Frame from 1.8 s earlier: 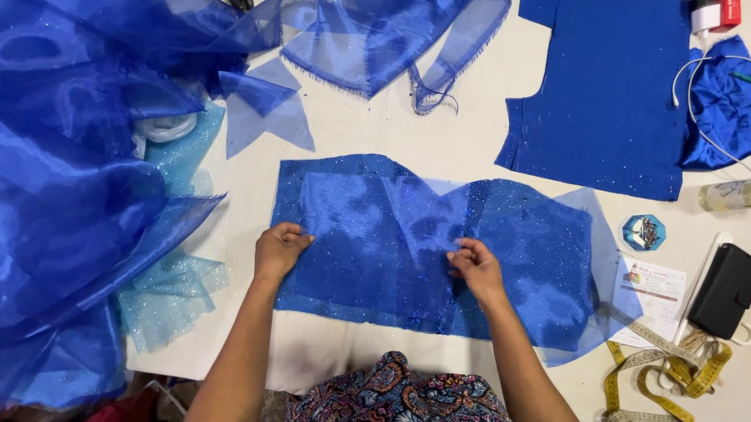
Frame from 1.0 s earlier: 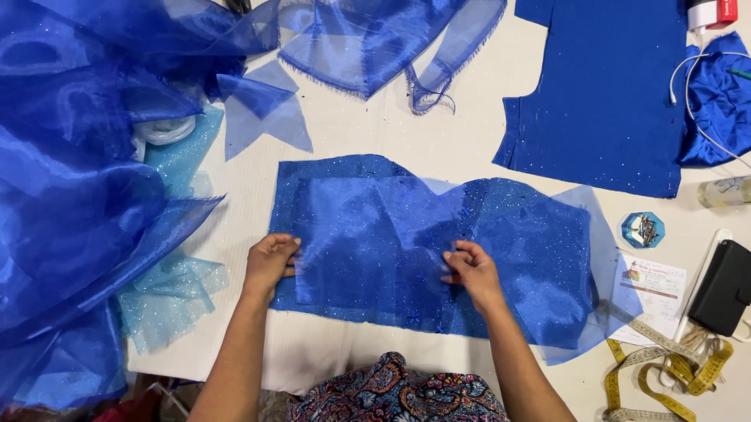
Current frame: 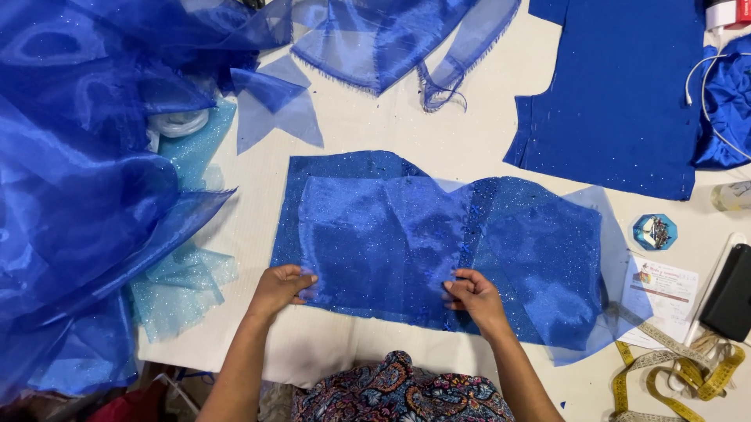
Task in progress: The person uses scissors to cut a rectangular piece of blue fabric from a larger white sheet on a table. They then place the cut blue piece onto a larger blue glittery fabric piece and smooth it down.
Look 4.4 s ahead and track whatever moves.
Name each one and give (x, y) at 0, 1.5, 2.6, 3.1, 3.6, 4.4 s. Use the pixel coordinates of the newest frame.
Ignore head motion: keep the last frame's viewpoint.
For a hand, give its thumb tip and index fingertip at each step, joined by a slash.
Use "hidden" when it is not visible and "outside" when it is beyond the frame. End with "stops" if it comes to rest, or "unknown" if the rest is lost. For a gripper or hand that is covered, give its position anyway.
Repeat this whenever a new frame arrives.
sheer blue organza rectangle: (381, 246) (375, 245) (395, 260) (399, 237) (430, 236) (451, 235)
left hand: (315, 277)/(313, 276) (345, 290)/(347, 286) (330, 251)/(331, 229) (451, 226)/(454, 199) (479, 237)/(478, 217) (421, 220)/(410, 181)
right hand: (446, 286)/(452, 274) (383, 193)/(386, 182) (467, 254)/(471, 250) (491, 221)/(447, 224) (487, 204)/(477, 216) (496, 208)/(495, 208)

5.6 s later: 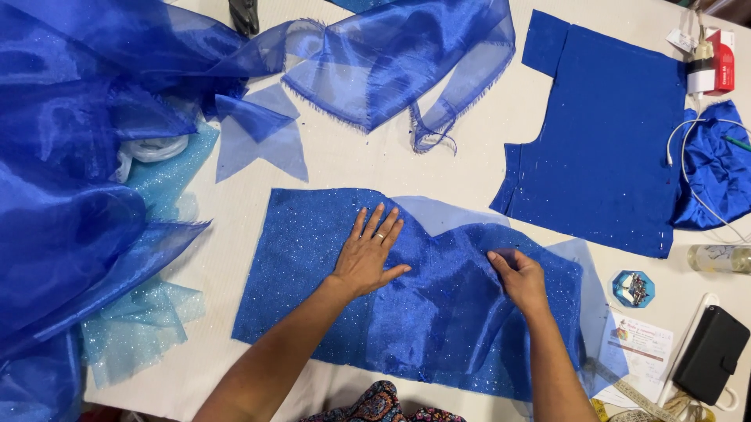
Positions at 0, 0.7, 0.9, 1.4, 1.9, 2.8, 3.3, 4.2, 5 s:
left hand: (410, 269)/(401, 222) (410, 269)/(401, 222) (396, 259)/(396, 225) (390, 291)/(390, 236) (396, 285)/(390, 230) (400, 283)/(394, 226) (399, 284)/(393, 225) (401, 284)/(393, 225) (386, 267)/(376, 219)
right hand: (488, 254)/(490, 255) (492, 255)/(491, 259) (501, 269)/(501, 271) (485, 326)/(501, 309) (501, 325)/(513, 310) (499, 327)/(513, 314) (504, 339)/(519, 325) (401, 377)/(390, 369) (396, 349)/(401, 330)

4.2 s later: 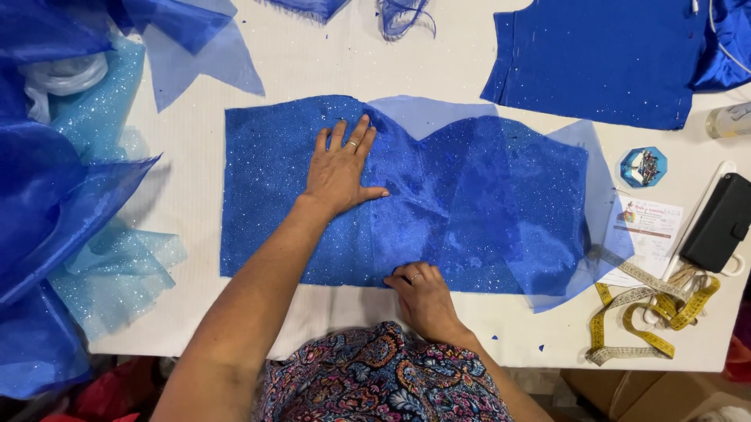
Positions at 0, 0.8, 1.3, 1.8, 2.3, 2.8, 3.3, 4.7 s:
left hand: (388, 195)/(371, 131) (369, 179)/(349, 126) (378, 197)/(370, 130) (384, 198)/(374, 129) (388, 189)/(376, 123) stops
right hand: (401, 288)/(389, 283) (391, 262)/(394, 243) (412, 236)/(419, 210) (434, 223)/(444, 198) (466, 212)/(481, 190) (472, 209)/(488, 188) (478, 210)/(494, 188) (404, 285)/(390, 275)

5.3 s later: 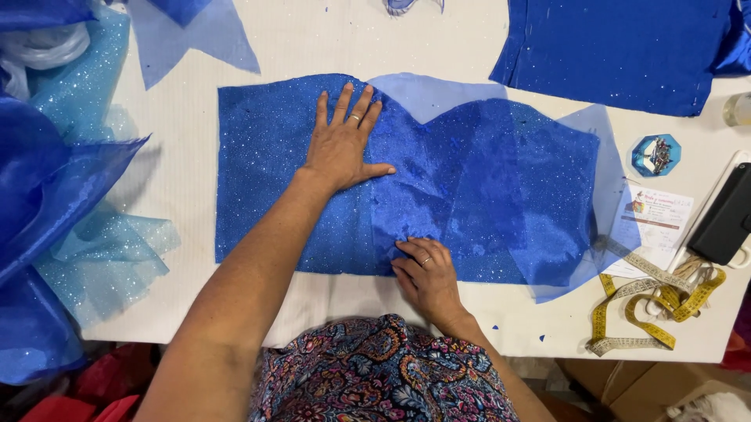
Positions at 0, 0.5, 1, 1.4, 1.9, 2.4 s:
left hand: (397, 171)/(378, 104) (397, 171)/(378, 105) (396, 170)/(378, 104) (396, 170)/(378, 104) (394, 170)/(379, 100) (373, 186)/(362, 116)
right hand: (395, 267)/(395, 263) (398, 268)/(398, 265) (399, 274)/(392, 273) (395, 274)/(389, 267) (387, 261)/(384, 251) (403, 236)/(408, 212)

